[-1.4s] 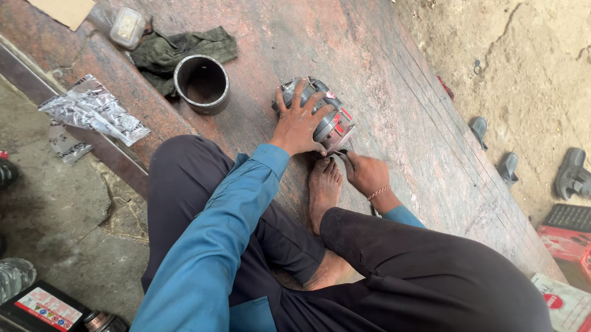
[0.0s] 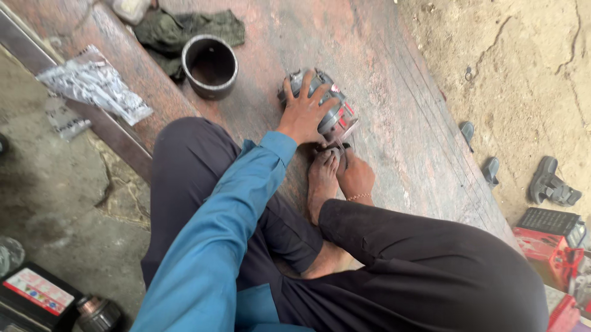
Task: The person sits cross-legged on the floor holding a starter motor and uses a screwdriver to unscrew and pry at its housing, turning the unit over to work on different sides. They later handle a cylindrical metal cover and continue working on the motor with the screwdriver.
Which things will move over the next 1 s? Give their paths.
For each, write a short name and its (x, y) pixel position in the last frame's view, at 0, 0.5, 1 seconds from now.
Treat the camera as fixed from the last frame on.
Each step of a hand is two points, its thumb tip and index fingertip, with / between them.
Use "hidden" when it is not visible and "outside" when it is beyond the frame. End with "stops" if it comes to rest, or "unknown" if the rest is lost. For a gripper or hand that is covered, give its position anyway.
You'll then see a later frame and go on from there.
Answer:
red-handled screwdriver: (341, 150) (367, 151) (353, 151)
left hand: (322, 145)/(335, 100) (317, 87)/(301, 63) (311, 81)/(306, 66)
right hand: (344, 153)/(348, 156) (361, 156)/(358, 158) (348, 152)/(347, 149)

